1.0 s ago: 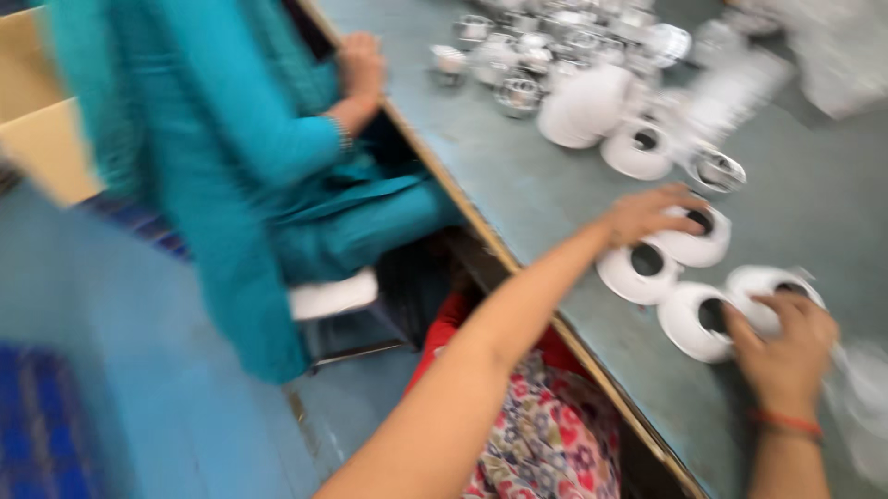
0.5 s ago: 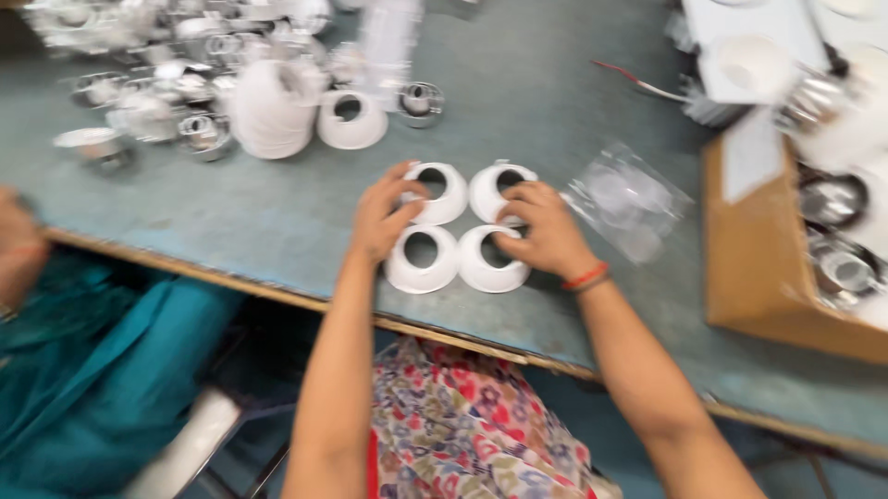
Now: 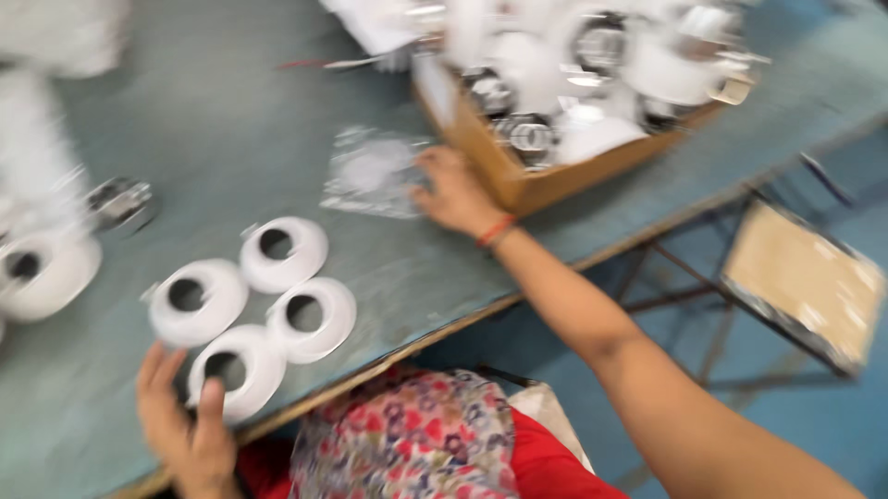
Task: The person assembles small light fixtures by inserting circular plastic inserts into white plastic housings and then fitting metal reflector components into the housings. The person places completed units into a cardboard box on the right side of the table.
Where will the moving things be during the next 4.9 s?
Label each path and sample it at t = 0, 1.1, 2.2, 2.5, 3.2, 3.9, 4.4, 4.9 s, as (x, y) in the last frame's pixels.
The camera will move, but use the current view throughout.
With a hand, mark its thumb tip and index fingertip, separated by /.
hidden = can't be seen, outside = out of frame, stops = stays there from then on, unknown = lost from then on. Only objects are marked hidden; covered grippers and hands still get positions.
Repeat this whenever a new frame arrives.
white plastic housing: (312, 320) (312, 320) (312, 320) (312, 320) (312, 320) (312, 320) (312, 320) (363, 309)
translucent round plastic insert: (416, 206) (416, 206) (431, 233) (425, 243) (286, 320) (347, 283) (374, 257) (385, 243)
left hand: (209, 381)/(180, 355) (133, 312)/(129, 327) (122, 316)/(132, 328) (123, 313)/(134, 327) (128, 311)/(135, 323) (141, 281)/(147, 286) (204, 315)/(204, 315) (394, 291)/(355, 263)
right hand: (409, 195)/(412, 166) (426, 216)/(424, 189) (453, 239)/(440, 199) (451, 239)/(445, 207) (354, 295)/(345, 295) (396, 273)/(394, 273) (425, 237)/(418, 243) (401, 221)/(401, 221)

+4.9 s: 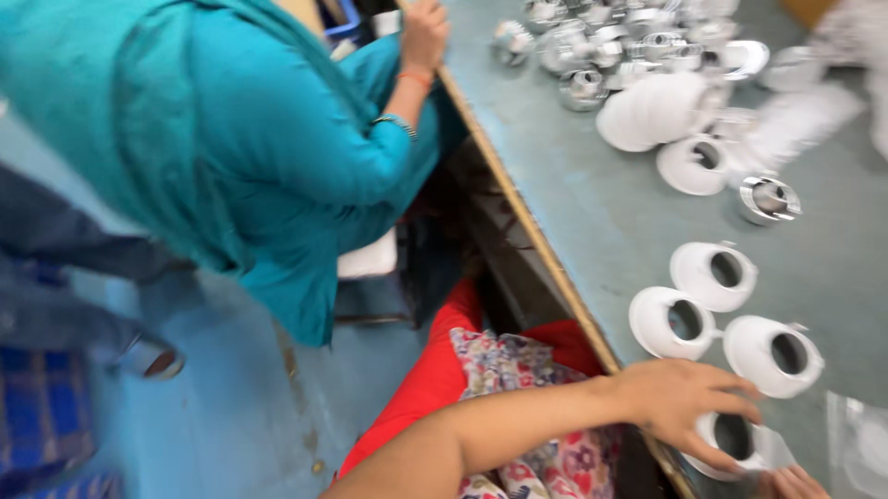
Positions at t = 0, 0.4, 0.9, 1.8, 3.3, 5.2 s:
white plastic housing: (726, 444) (741, 441) (745, 450) (739, 454) (734, 454) (757, 456)
translucent round plastic insert: (774, 450) (785, 473) (766, 490) (730, 453) (724, 453) (715, 404)
left hand: (727, 469)/(751, 419) (727, 481)/(747, 398) (692, 480)/(753, 396) (683, 481)/(758, 410) (680, 482)/(746, 434) (707, 436)/(731, 376)
right hand: (783, 459)/(787, 461) outside outside outside/(742, 483) outside/(722, 480) (845, 476)/(871, 477)

